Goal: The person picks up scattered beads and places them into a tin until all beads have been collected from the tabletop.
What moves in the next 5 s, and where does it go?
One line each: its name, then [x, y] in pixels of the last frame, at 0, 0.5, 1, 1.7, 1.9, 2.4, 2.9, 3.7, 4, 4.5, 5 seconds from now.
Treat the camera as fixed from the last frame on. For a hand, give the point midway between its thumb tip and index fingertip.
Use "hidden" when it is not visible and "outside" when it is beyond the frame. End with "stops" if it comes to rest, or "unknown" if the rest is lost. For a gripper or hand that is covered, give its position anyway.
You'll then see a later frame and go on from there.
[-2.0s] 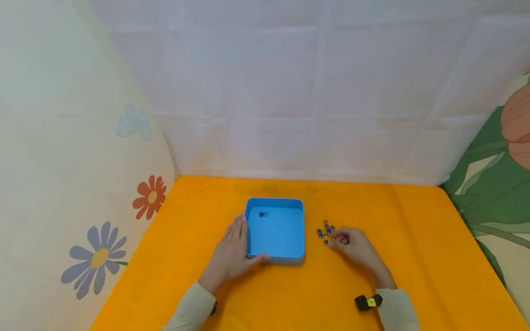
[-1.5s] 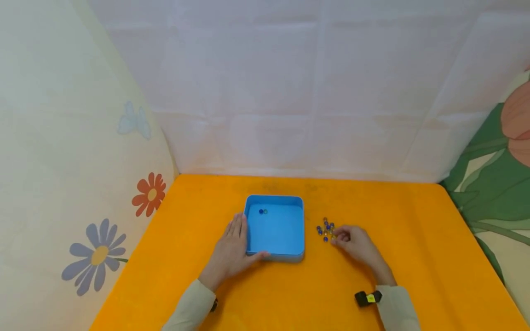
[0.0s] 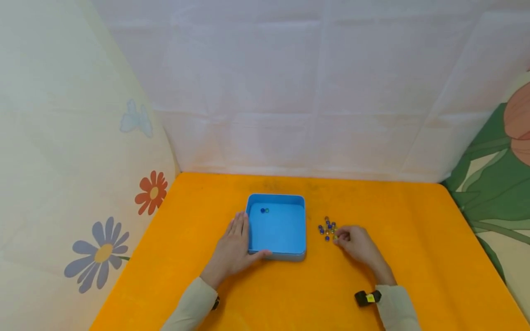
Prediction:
yellow glass bead: [335, 237] [333, 235] [329, 229] [316, 221] [309, 221] [297, 218] [290, 215] [286, 211] [283, 208] [280, 206] [278, 204]
right hand: [325, 240] [322, 239] [319, 231] [304, 223] [299, 222] [285, 219] [279, 218] [275, 212] [273, 210] [269, 207] [266, 205]

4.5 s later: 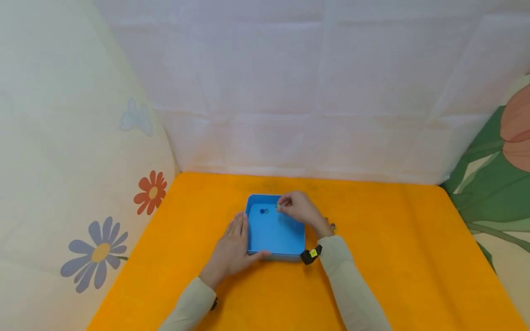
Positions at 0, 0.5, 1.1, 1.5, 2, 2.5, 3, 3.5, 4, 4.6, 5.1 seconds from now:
right hand: [268, 208] [266, 206] [263, 205] [263, 205] [265, 204] [272, 201] [282, 201] [296, 204] [308, 216] [315, 238] [315, 241]

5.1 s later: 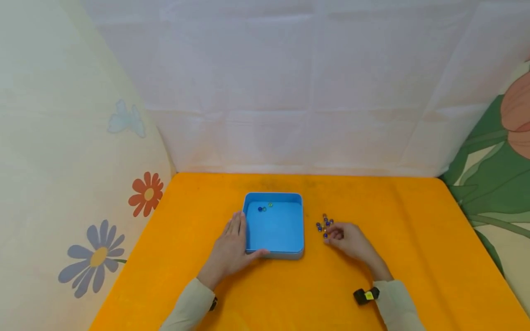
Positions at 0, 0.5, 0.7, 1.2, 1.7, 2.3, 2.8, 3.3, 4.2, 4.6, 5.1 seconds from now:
dark blue glass bead: [325, 235] [325, 236] [326, 236] [325, 236] [325, 235] [323, 230] [314, 221] [306, 213] [286, 206] [281, 200] [276, 199]
right hand: [316, 238] [315, 238] [315, 238] [315, 238] [315, 240] [312, 233] [304, 224] [295, 216] [276, 207] [270, 202] [266, 202]

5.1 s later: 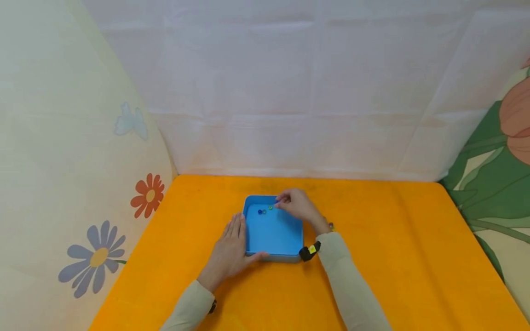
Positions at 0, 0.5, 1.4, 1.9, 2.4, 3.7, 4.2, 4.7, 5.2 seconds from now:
dark blue glass bead: [277, 201] [273, 200] [269, 210] stops
right hand: [266, 204] [262, 202] [260, 201] [261, 200] [266, 200] [312, 221] [321, 229] [323, 232] [325, 233]

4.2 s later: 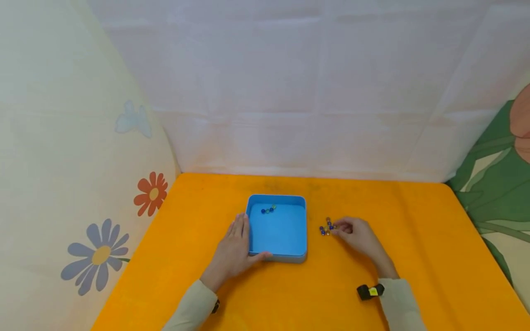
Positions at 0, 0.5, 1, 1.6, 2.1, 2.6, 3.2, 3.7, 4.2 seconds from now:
yellow-green glass bead: hidden [338, 230] [338, 230] [338, 231] [339, 233] [336, 229] [327, 224] [319, 219] [309, 214]
right hand: [324, 229] [327, 232] [328, 234] [328, 233] [328, 235] [326, 229] [317, 226] [308, 220] [298, 216]

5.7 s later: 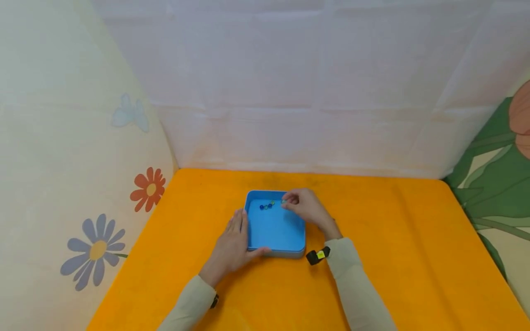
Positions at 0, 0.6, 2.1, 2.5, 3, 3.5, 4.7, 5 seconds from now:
yellow-green glass bead: [284, 202] [280, 200] [273, 199] [269, 211] stops
right hand: [273, 203] [269, 200] [262, 199] [262, 197] [263, 197] [276, 196] [320, 227] [322, 230]

